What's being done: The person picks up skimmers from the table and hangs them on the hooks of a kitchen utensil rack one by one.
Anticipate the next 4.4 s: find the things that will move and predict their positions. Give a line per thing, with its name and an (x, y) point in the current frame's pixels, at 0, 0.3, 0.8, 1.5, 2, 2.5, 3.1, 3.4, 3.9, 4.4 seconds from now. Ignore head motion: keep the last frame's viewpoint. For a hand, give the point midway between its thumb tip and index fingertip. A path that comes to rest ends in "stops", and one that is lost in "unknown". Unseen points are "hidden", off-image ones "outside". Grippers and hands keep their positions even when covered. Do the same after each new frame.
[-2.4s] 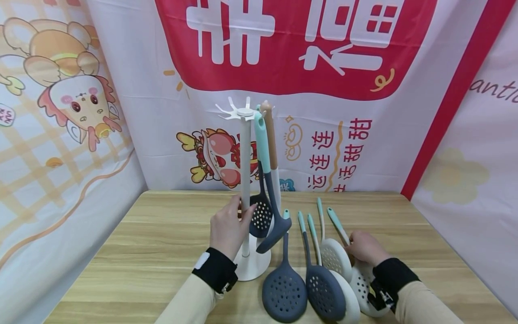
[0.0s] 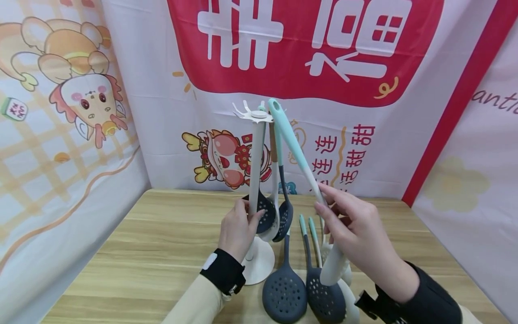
white skimmer with mint handle: (317, 193) (318, 195) (319, 199) (316, 206) (310, 207) (296, 205) (286, 198) (279, 195) stops
right hand: (310, 200) (310, 200) (310, 203) (307, 206) (300, 209) (289, 213) (280, 210) (274, 209) (273, 211) (309, 195)

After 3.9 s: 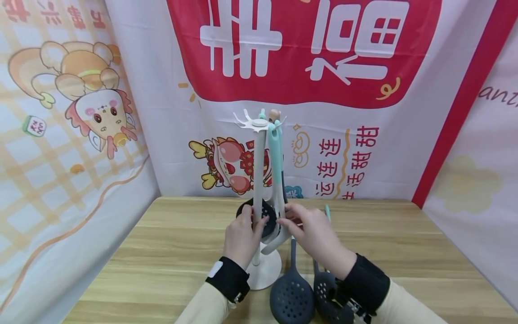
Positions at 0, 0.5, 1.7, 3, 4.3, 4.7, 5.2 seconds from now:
white skimmer with mint handle: (331, 245) (331, 245) (335, 246) (340, 248) (342, 203) (329, 195) (300, 216)
right hand: (277, 215) (313, 198) (331, 233) (337, 249) (337, 207) (322, 206) (301, 233)

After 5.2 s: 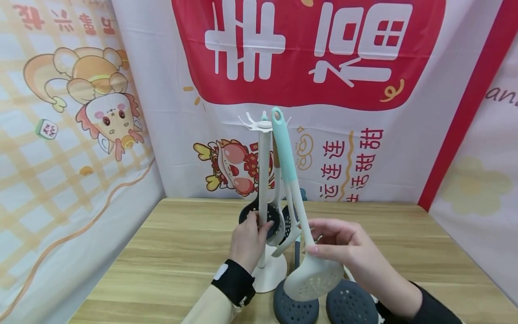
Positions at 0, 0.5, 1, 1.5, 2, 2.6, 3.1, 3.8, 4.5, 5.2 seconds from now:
white skimmer with mint handle: (303, 218) (281, 227) (282, 227) (278, 219) (279, 210) (281, 206) (278, 205) (274, 204) stops
right hand: (304, 235) (301, 241) (296, 243) (283, 236) (281, 229) (283, 228) (294, 219) (314, 236) (321, 253) (324, 263)

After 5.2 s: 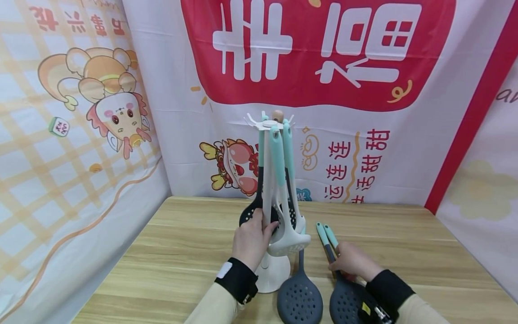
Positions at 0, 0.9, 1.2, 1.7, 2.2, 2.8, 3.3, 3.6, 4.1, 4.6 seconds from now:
dark gray skimmer with mint handle: (340, 278) (339, 276) (340, 270) (338, 247) (332, 224) (316, 207) (292, 205) (277, 207) (273, 210) (273, 215)
right hand: (328, 263) (330, 261) (328, 254) (327, 231) (324, 215) (312, 213) (290, 217) (275, 216) (269, 217) (268, 219)

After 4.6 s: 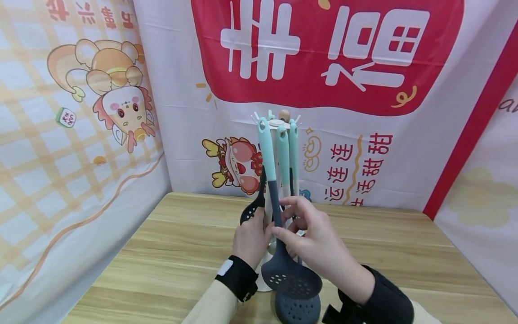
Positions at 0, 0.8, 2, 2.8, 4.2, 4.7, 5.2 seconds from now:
dark gray skimmer with mint handle: (277, 213) (280, 210) (281, 205) (302, 194) stops
left hand: (266, 219) (267, 218) (268, 219) (266, 220) (265, 227) (258, 231) (269, 231)
right hand: (271, 217) (273, 218) (293, 225) (326, 244) unknown

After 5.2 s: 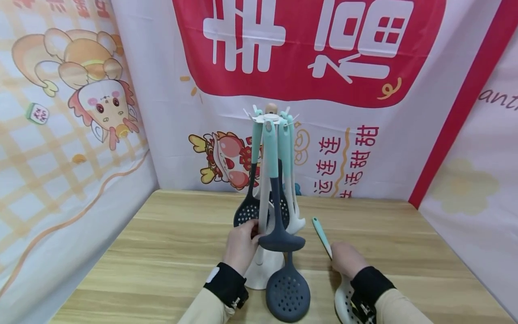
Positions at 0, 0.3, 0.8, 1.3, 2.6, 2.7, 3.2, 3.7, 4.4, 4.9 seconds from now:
white skimmer with mint handle: (341, 272) (341, 271) (341, 271) hidden (310, 200) (305, 201) (297, 209) (296, 215) (285, 209) (286, 202)
left hand: (258, 227) (262, 227) (263, 228) (266, 220) (265, 225) stops

